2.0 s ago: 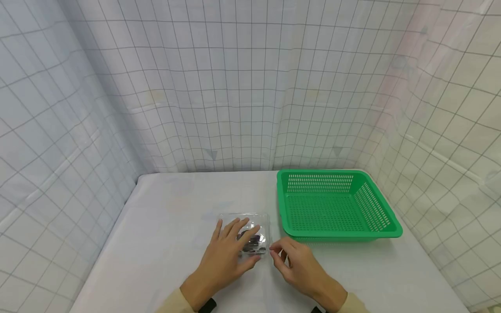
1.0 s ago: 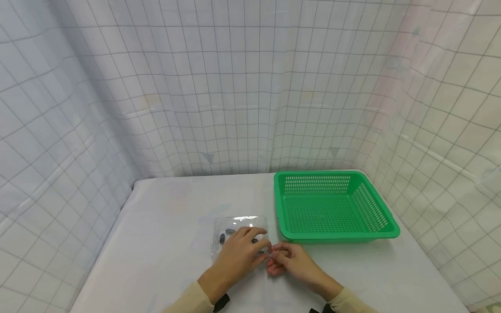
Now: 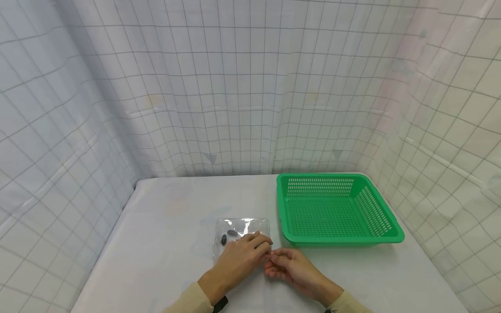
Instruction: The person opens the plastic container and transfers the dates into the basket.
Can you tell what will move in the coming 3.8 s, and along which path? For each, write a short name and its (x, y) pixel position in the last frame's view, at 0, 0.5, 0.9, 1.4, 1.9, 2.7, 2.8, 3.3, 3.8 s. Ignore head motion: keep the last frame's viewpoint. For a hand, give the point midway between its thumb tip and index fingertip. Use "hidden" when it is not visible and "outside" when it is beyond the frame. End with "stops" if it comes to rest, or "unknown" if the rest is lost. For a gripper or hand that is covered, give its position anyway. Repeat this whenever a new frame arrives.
clear plastic clamshell container: (242, 240) (242, 239) (242, 239) (241, 239) (241, 238) (253, 241) (253, 241) (250, 245) (246, 250)
dark brown date: (233, 233) (233, 233) (233, 233) (233, 233) (237, 231) (244, 229) (245, 230) (241, 233) (234, 239)
left hand: (262, 254) (263, 252) (262, 252) (260, 245) (253, 251) (228, 240) (228, 242) (226, 242) (214, 237)
right hand: (260, 258) (260, 258) (259, 259) (260, 259) (257, 257) (264, 265) stops

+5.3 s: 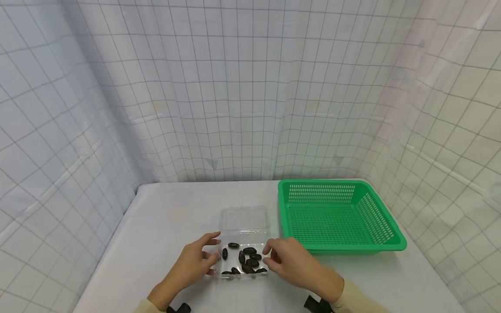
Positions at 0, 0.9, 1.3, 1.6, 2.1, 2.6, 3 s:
dark brown date: (250, 250) (246, 249) (245, 248) (243, 247) (243, 236) (256, 216) (272, 202)
right hand: (255, 258) (235, 253) (235, 254) (235, 252) (235, 236) (249, 215) (264, 203)

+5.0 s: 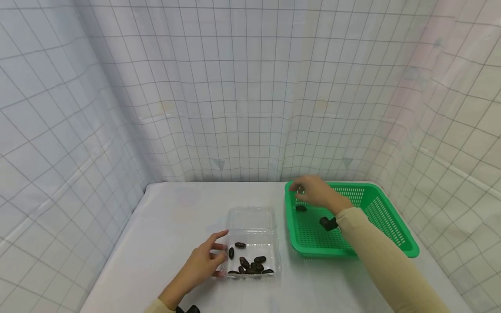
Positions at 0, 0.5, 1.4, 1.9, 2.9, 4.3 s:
dark brown date: (244, 262) (244, 262) (244, 262) (244, 262) (241, 256) (239, 243)
right hand: (285, 194) (262, 207) (237, 248) (232, 260) (233, 262) (232, 243)

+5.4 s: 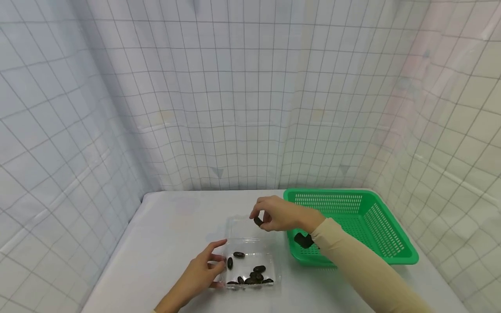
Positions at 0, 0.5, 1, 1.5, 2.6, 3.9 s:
dark brown date: (258, 222) (281, 207) (296, 207) (297, 212) (296, 220) (296, 220)
right hand: (249, 224) (272, 209) (287, 208) (293, 214) (291, 212) (252, 233)

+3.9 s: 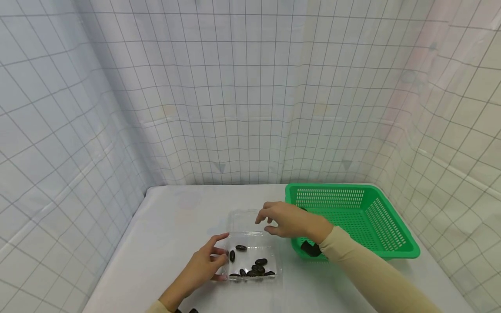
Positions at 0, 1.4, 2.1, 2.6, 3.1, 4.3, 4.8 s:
dark brown date: (241, 248) (242, 248) (245, 248) (247, 248) (249, 251) (250, 249) (256, 234)
right hand: (254, 228) (232, 254) (234, 253) (237, 251) (239, 254) (242, 249) (249, 236)

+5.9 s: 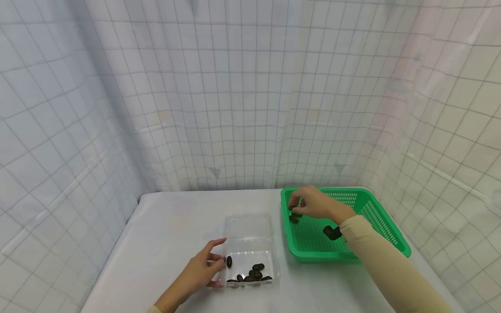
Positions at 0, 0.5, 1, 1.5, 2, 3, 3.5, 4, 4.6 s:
dark brown date: (292, 207) (302, 206) (306, 208) (307, 210) (308, 218) stops
right hand: (284, 210) (293, 209) (297, 210) (299, 212) (298, 208) (274, 216) (252, 235) (234, 247) (226, 258)

